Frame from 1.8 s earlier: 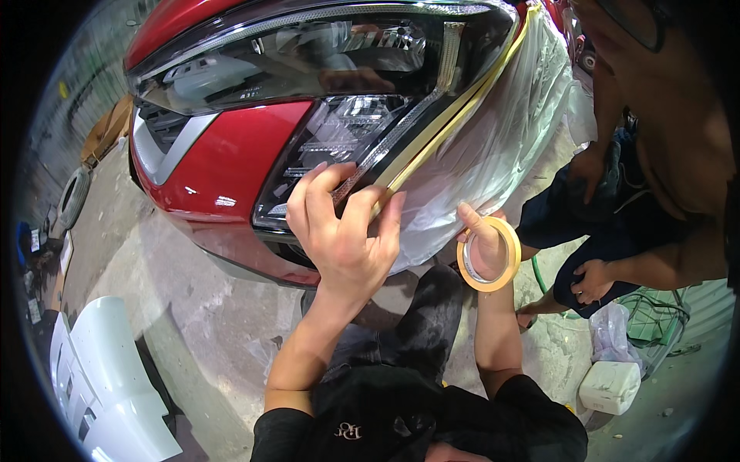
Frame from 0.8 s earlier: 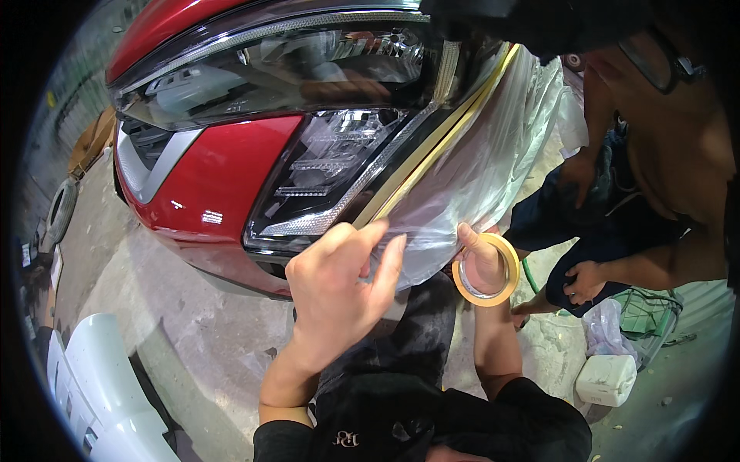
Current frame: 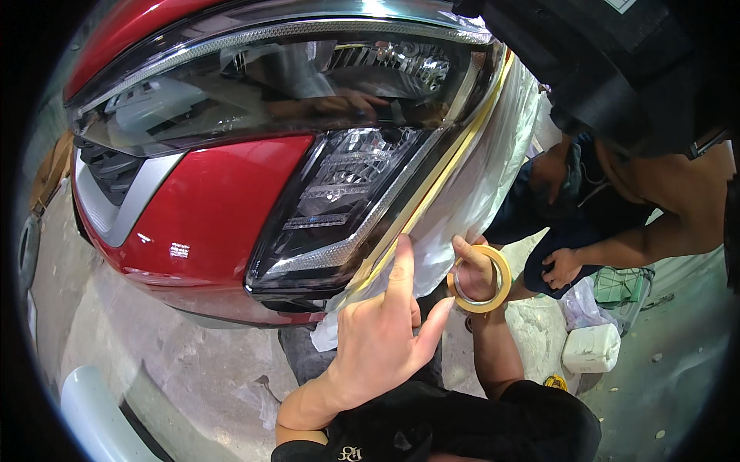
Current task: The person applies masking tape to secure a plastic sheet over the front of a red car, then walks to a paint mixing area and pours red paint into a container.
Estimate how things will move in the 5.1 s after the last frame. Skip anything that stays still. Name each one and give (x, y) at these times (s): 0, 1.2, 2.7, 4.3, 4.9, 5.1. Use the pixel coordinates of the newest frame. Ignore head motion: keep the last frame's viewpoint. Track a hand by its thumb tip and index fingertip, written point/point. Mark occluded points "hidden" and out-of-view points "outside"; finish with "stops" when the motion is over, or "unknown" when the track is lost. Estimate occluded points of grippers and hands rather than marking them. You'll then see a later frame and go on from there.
beige masking tape roll: (479, 278) (475, 282) (471, 292) (435, 256) (434, 243) (440, 265)
translucent plastic sheet: (468, 196) (499, 239) (569, 200) (467, 185) (426, 188) (447, 208)
left hand: (439, 307)/(401, 237) (404, 237)/(395, 233) (401, 235)/(397, 239) (356, 324)/(360, 313) (310, 325)/(309, 325) (353, 333)/(344, 321)
right hand: (458, 234)/(450, 226) (450, 241)/(446, 212) (442, 255)/(431, 237) (430, 222)/(429, 227) (441, 218)/(441, 215) (434, 231)/(434, 223)

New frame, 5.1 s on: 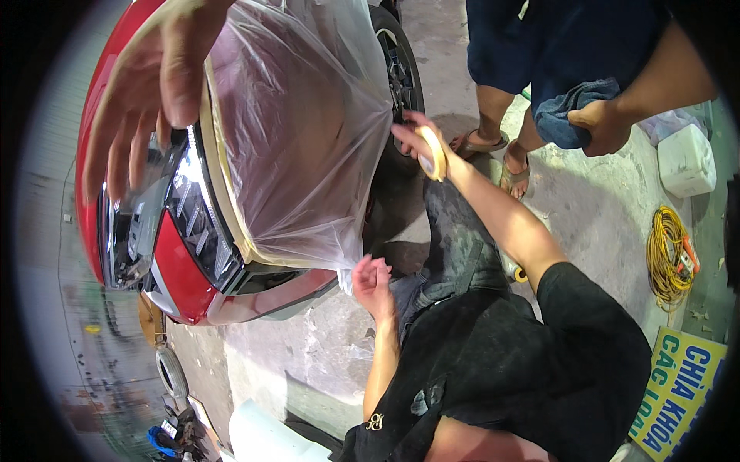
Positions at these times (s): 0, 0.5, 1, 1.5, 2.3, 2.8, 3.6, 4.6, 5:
beige masking tape roll: (431, 152) (422, 194) (396, 230) (398, 231) (411, 216) (430, 237) (463, 268) (226, 261) (269, 251)
masking film roll with yellow tape edge: (517, 273) (517, 273) (517, 273) (517, 273) (517, 273) (517, 273) hidden (334, 171) (294, 158)
translucent plastic sheet: (301, 139) (265, 77) stops
left hand: (381, 265)/(369, 258) (402, 251)/(387, 236) (385, 245)/(367, 235) (385, 249)/(379, 236) (365, 227)/(362, 229) (372, 223)/(367, 227) (469, 280)/(473, 258) (288, 248)/(285, 223) (324, 243)/(317, 208)
right hand: (393, 129)/(401, 118) (403, 174)/(411, 171) (419, 230)/(410, 218) (437, 212)/(421, 214) (405, 224)/(398, 208) (428, 241)/(418, 231) (505, 255)/(511, 236) (386, 169)/(315, 126) (347, 146)/(266, 139)

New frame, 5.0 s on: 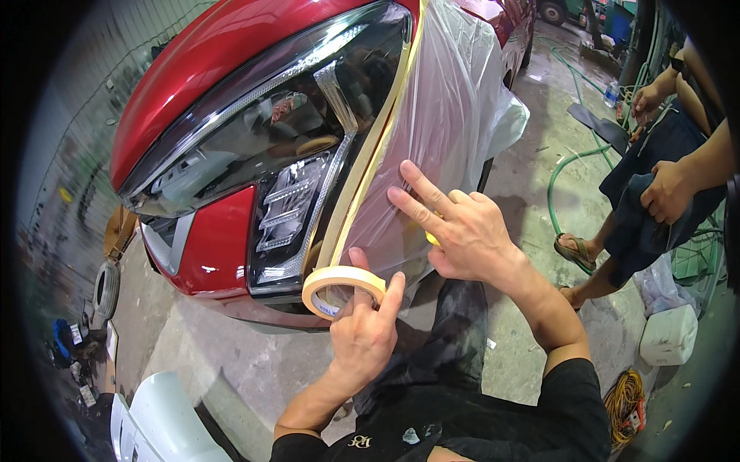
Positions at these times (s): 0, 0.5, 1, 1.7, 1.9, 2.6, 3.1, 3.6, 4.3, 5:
beige masking tape roll: (343, 293) (234, 291) outside outside stops
masking film roll with yellow tape edge: (432, 237) (445, 251) (450, 296) (464, 221) (459, 218) (458, 229) (439, 248) (427, 243) (436, 250) (406, 214)
left hand: (379, 304)/(396, 274) (307, 314)/(235, 249) outside (450, 234)/(460, 214) (442, 235)/(451, 226) (429, 229)/(436, 223) (410, 247)/(417, 243) (406, 250)/(418, 232) (395, 271)/(401, 262) (377, 154)/(376, 158)
right hand: (447, 235)/(396, 191) (445, 267)/(460, 226) (460, 318)/(475, 299) (466, 254)/(477, 236) (459, 249)/(470, 230) (460, 255)/(467, 239) (442, 275)/(456, 260) (429, 271)/(442, 255) (431, 278)/(449, 257) (402, 271)/(409, 213)

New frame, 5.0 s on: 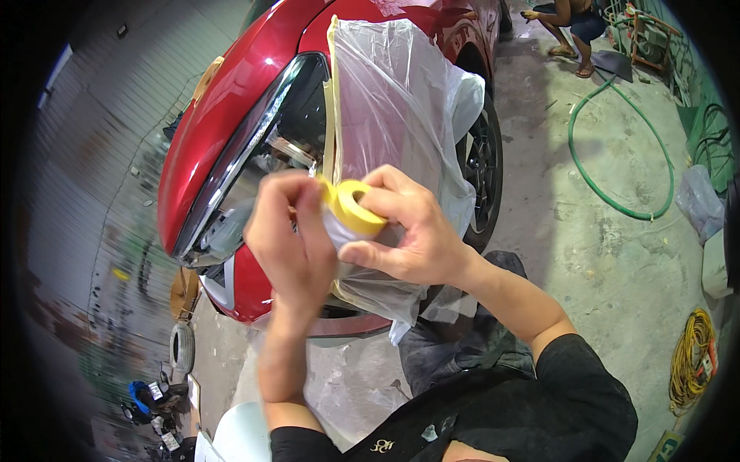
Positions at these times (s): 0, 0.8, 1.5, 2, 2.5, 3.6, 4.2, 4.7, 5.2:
masking film roll with yellow tape edge: (353, 214) (303, 170) (304, 159) (302, 166) (308, 236) (363, 220) (328, 239) (312, 242) (304, 253)
left hand: (312, 180)/(310, 183) outside (319, 27)/(313, 22) (322, 80)/(319, 57) (315, 74)/(315, 52) (302, 61)/(310, 44) (314, 67)/(306, 54) (309, 70)/(308, 49) (307, 67)/(308, 44)
right hand: (349, 256)/(357, 212) (343, 149)/(316, 163) (349, 142)/(316, 159) (348, 150)/(314, 172) (358, 210)/(319, 234) (436, 170)/(392, 210) (372, 210)/(337, 232) (354, 215)/(319, 236) (347, 221)/(318, 243)

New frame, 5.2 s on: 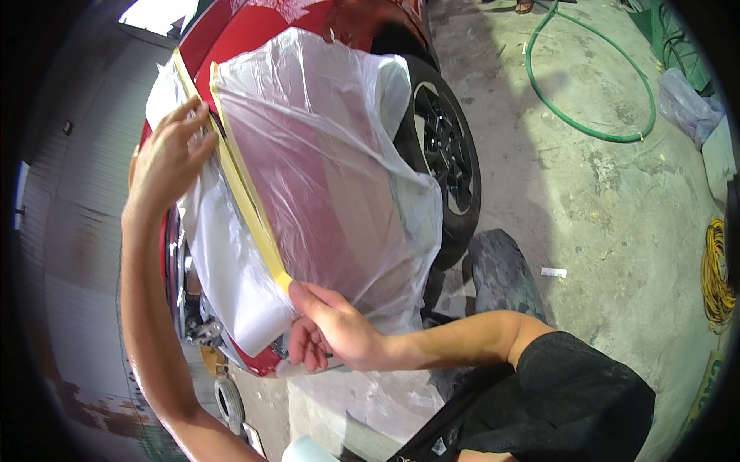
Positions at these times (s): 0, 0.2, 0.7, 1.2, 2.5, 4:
left hand: (202, 128)/(196, 101) (204, 133)/(198, 105) (219, 148)/(198, 102) (174, 74)/(158, 63) (170, 60)/(164, 51) (192, 34)/(185, 31)
right hand: (290, 278)/(276, 303) (291, 285)/(277, 309) (286, 289)/(273, 309) (295, 292)/(283, 318) (295, 295)/(282, 319) (310, 292)/(301, 321)

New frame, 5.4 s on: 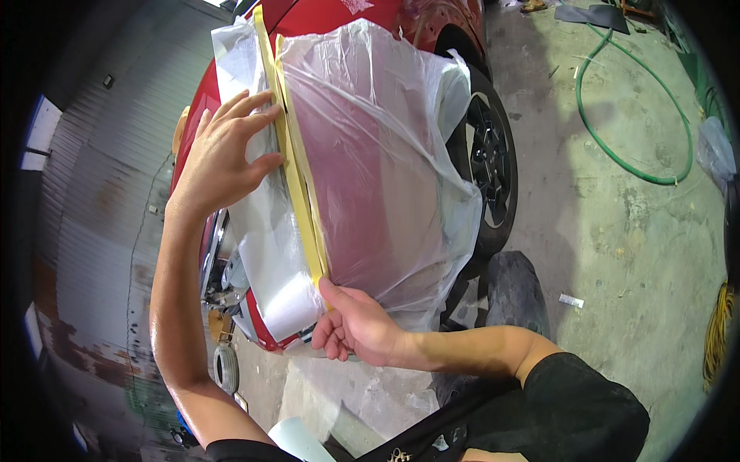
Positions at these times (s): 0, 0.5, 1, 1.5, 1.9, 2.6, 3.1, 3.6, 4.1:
masking film roll with yellow tape edge: (296, 311) (297, 326) (315, 361) (313, 379) (320, 364) (320, 362) (326, 368) (331, 367) (331, 364)
left hand: (277, 153)/(278, 109) (290, 176)/(279, 104) (295, 221)/(289, 122) (303, 218)/(297, 140) (302, 215)/(306, 178) (313, 253)/(309, 216) (327, 298)/(312, 217) (319, 306)/(315, 219) (326, 302)/(321, 251)
right hand: (327, 277)/(313, 307) (328, 302)/(314, 323) (335, 343)/(323, 360) (339, 371)/(325, 378) (342, 349)/(332, 365) (343, 351)/(333, 364) (346, 351)/(341, 368) (354, 358)/(349, 366) (355, 357)/(353, 366)

